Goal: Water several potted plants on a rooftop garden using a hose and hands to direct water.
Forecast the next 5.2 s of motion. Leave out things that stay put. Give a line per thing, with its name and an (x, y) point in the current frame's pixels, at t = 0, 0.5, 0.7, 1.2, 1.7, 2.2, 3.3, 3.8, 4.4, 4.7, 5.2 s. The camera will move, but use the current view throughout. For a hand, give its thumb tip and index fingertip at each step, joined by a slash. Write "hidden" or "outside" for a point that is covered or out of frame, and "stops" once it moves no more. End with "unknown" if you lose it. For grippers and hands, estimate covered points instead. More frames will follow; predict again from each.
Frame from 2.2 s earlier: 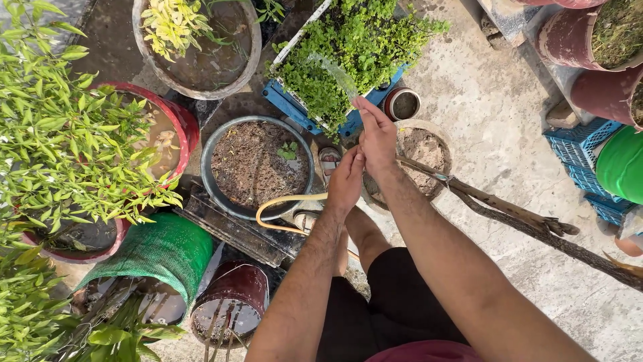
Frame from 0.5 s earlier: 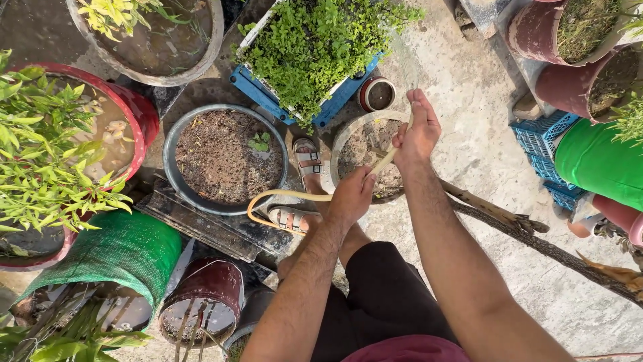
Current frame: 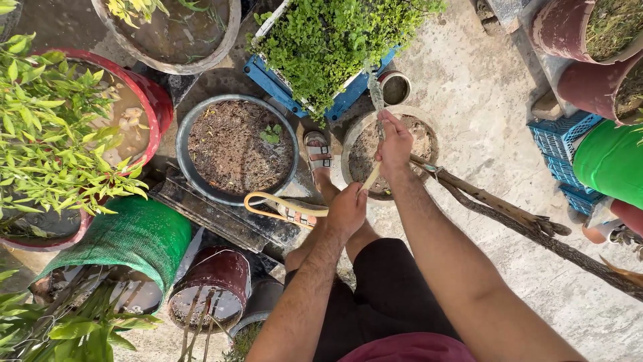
yellow garden hose: (296, 207) (292, 228) (291, 229) (291, 233) (290, 233) (292, 226) (357, 338) (387, 359) (470, 328) (488, 299) (466, 284)
left hand: (364, 191)/(361, 192) (356, 208)/(351, 209) (354, 210)/(351, 213) (353, 213)/(348, 214) (351, 212)/(349, 215) (351, 199)/(349, 198) (407, 320)/(406, 321) (469, 355)/(454, 345) (565, 318)/(546, 313) (550, 298)/(544, 297) (527, 289)/(522, 288)
right hand: (387, 121)/(383, 112) (356, 143)/(352, 135) (353, 147)/(349, 138) (349, 150)/(344, 142) (346, 149)/(342, 139) (354, 129)/(349, 116) (387, 266)/(378, 254) (426, 289)/(416, 276) (516, 277)/(503, 268) (518, 286)/(507, 275) (524, 280)/(509, 265)

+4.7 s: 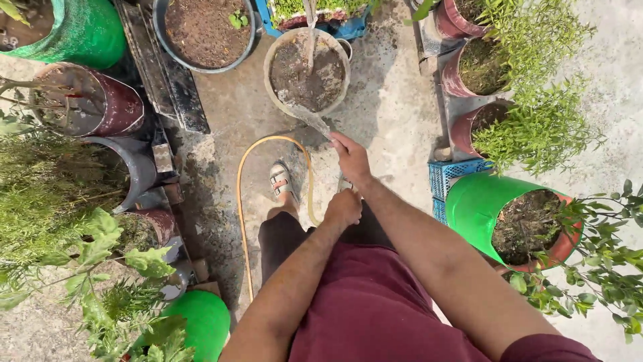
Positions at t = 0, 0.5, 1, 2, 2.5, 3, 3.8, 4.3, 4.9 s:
yellow garden hose: (307, 161) (299, 147) (300, 139) (345, 145) (341, 145) (337, 145) (308, 150) (306, 150) (302, 150)
left hand: (359, 199)/(357, 207) (347, 193)/(346, 197) (352, 178)/(347, 183) (325, 75)/(327, 67) (326, 76)/(328, 65) (326, 81)/(329, 72) (320, 95)/(322, 88) (303, 109)/(303, 105) (294, 112)/(295, 108)
right hand: (332, 143)/(329, 134) (339, 141)/(336, 132) (341, 134)/(336, 133) (332, 82)/(330, 74) (328, 89)/(327, 79) (329, 93)/(330, 83) (334, 97)/(333, 89) (311, 115)/(310, 112) (297, 117)/(295, 112)

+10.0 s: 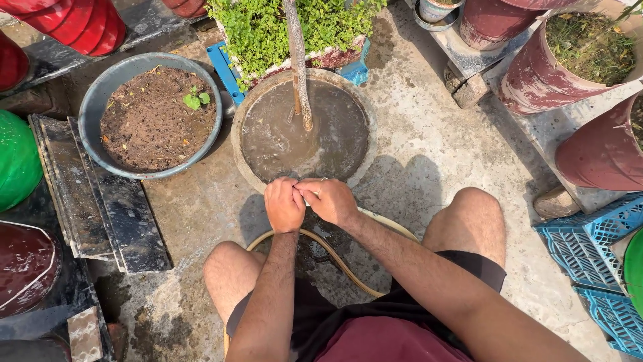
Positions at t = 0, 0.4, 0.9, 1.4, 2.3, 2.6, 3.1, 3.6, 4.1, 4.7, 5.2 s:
yellow garden hose: (330, 250) (349, 256) (433, 272) outside hidden hidden hidden hidden hidden outside outside
left hand: (295, 188)/(294, 182) (292, 188)/(294, 181) (280, 190)/(283, 182) outside outside outside outside outside outside outside outside
right hand: (302, 192)/(296, 187) (304, 192)/(298, 186) (583, 115)/(588, 108) unknown

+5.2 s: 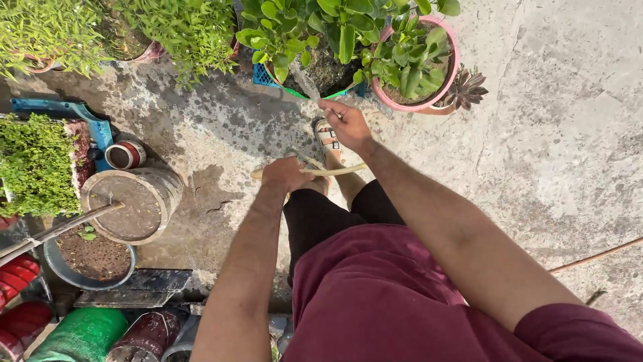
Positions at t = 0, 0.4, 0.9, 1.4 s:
yellow garden hose: (337, 172) (351, 182) (345, 174) (335, 180)
left hand: (309, 172)/(297, 169) (310, 193)/(292, 189) (298, 189)/(283, 194) (301, 187)/(287, 193)
right hand: (328, 113)/(321, 102) (365, 85)/(364, 78) (374, 79)/(370, 69) (338, 108)/(332, 102)

